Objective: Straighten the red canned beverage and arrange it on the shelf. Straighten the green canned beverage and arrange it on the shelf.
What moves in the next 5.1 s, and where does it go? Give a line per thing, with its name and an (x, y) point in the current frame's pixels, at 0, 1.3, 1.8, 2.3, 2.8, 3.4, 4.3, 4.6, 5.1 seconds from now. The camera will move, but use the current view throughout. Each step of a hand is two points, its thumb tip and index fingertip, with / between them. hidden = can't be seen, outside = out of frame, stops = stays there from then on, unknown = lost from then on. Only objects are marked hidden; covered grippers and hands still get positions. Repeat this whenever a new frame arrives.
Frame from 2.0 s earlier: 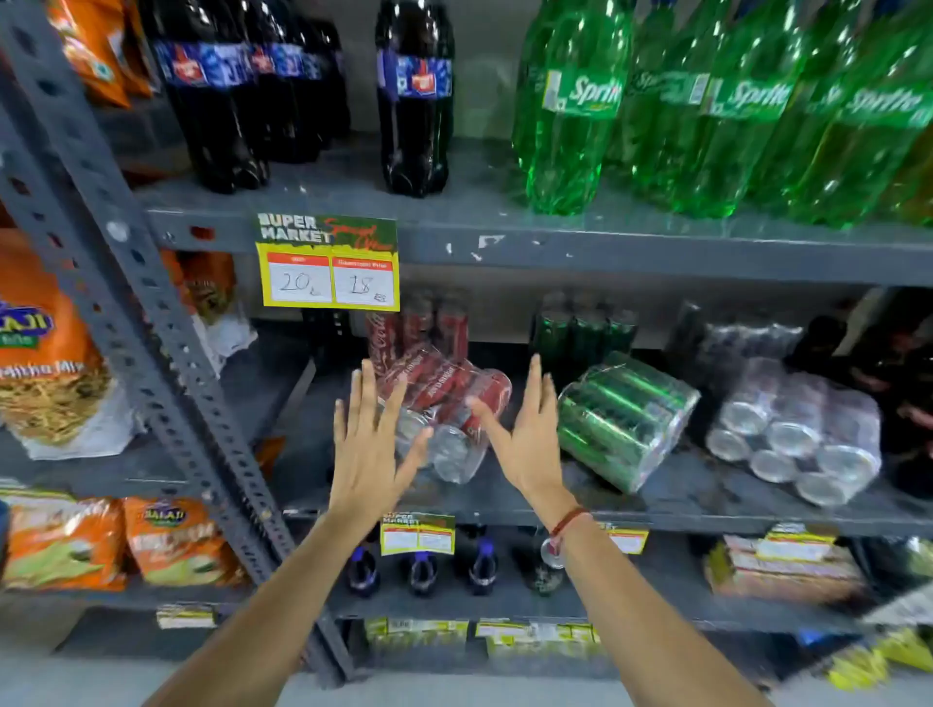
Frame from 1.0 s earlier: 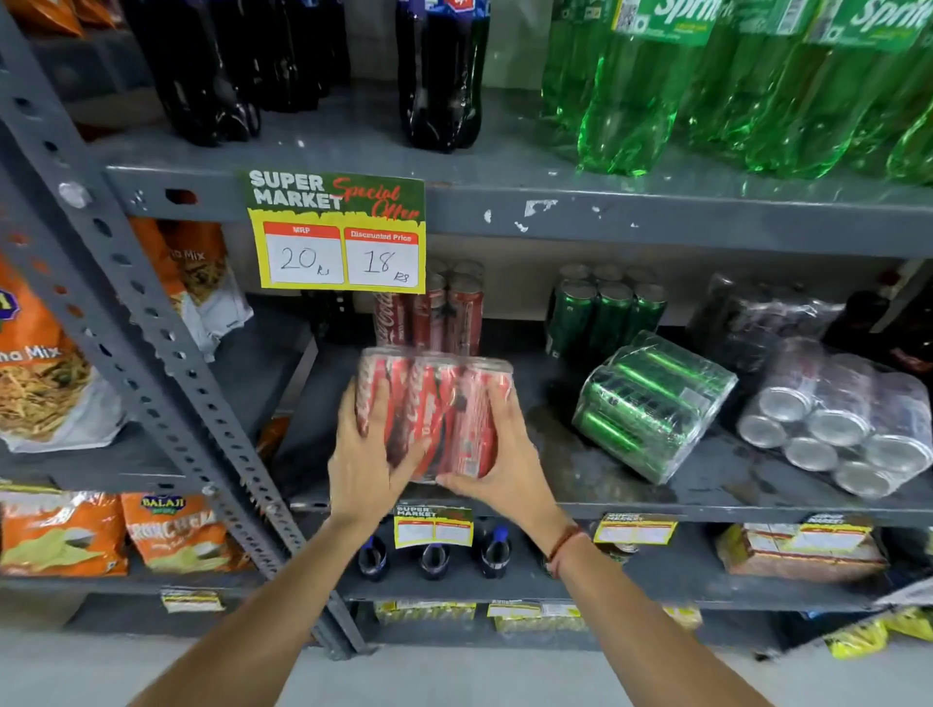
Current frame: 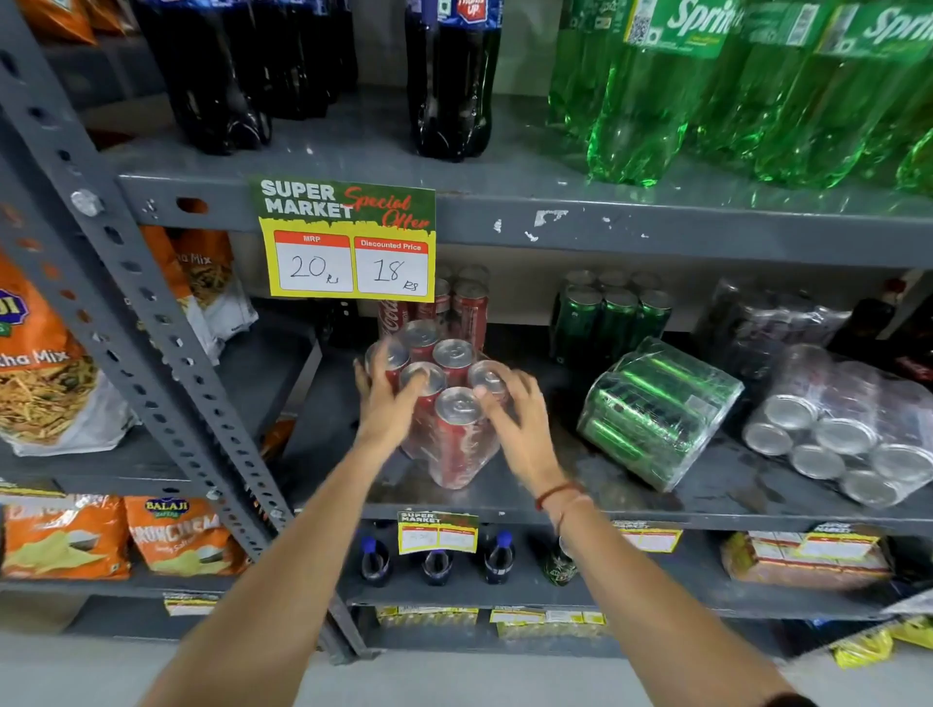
red Coca-Cola can six-pack: (440, 404) (429, 399) (410, 398) stops
green can six-pack: (659, 413) (659, 413) (659, 413) (661, 409) (681, 387) (685, 413) (658, 412) (669, 415) (651, 412)
left hand: (427, 366)/(391, 333) (397, 434)/(403, 348) (597, 401)/(532, 311) (714, 412)/(584, 377) (705, 438)/(611, 336) (667, 479)/(631, 394) (634, 369)/(628, 349) (679, 416)/(616, 382) (662, 451)/(617, 372)
right hand: (478, 387)/(483, 367) (444, 389)/(479, 355) (639, 346)/(676, 321) (683, 382)/(694, 350) (694, 407)/(722, 369) (705, 448)/(745, 404) (697, 445)/(680, 415) (695, 365)/(702, 342) (679, 382)/(685, 358)

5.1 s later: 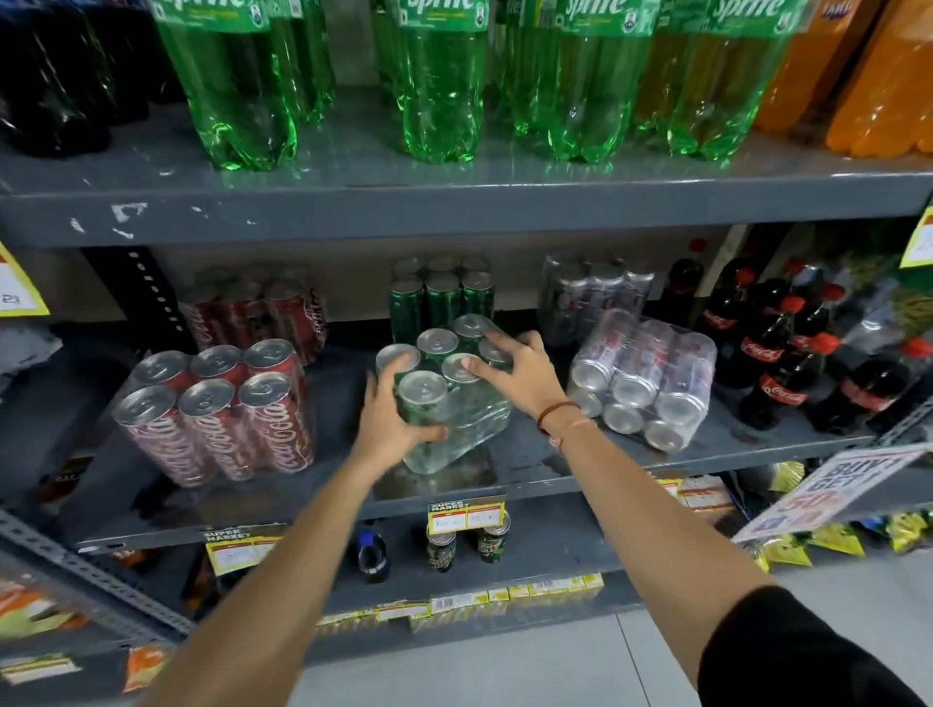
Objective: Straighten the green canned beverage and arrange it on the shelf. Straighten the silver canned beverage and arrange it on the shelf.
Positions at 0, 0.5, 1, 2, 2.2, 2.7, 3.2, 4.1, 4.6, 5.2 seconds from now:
silver can six-pack: (641, 379) (641, 379) (639, 376) (627, 370) (622, 371) (628, 370) (641, 374) (620, 370) (637, 363) (657, 395)
left hand: (453, 431)/(411, 358) (427, 423)/(412, 340) (641, 351)/(603, 296) (639, 432)/(606, 355) (621, 442)/(592, 367) (649, 350)/(587, 318) (637, 332)/(620, 303) (671, 395)/(597, 331) (637, 391)/(601, 312) (654, 422)/(621, 336)
right hand: (466, 361)/(486, 336) (477, 363)/(505, 334) (666, 358)/(726, 327) (640, 412)/(716, 342) (642, 423)/(708, 363) (668, 330)/(676, 301) (674, 373)/(681, 355) (637, 336)/(647, 307) (645, 333)/(667, 315) (670, 366)/(697, 333)

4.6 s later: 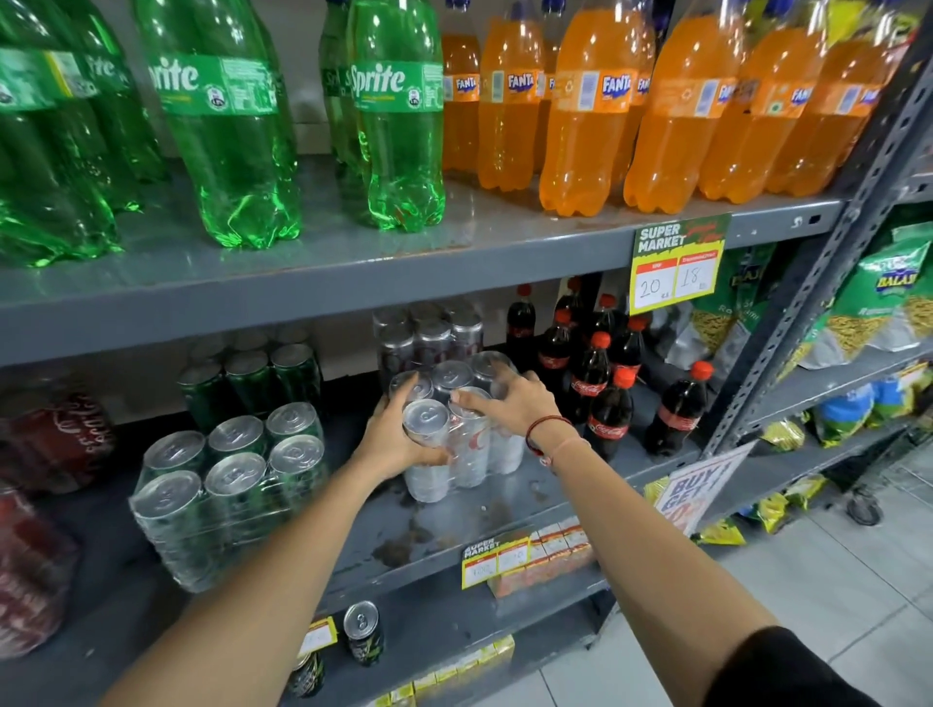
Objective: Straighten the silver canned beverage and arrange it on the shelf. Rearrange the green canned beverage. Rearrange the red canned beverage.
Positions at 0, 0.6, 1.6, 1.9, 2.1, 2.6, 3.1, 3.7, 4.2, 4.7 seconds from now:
red Coca-Cola can six-pack: (32, 576) (32, 576) (32, 576) (32, 576) (32, 576) (32, 576) (32, 576) (32, 576) outside outside
green can six-pack: (230, 490) (230, 490) (230, 490) (230, 490) (230, 498) (233, 522) (228, 547) (213, 545) stops
silver can six-pack: (459, 424) (474, 458) stops
left hand: (456, 458)/(417, 374) (470, 492)/(432, 400) (418, 474)/(373, 378) (248, 486)/(172, 399) (235, 514)/(179, 438) (235, 564)/(180, 454) (229, 584)/(176, 470) (167, 569)/(119, 453) outside outside
right hand: (454, 394)/(486, 368) (476, 428)/(510, 384) (455, 403)/(507, 358) (263, 430)/(324, 380) (224, 473)/(285, 418) (231, 495)/(293, 431) (232, 514)/(295, 445) (205, 484)/(277, 418) outside outside

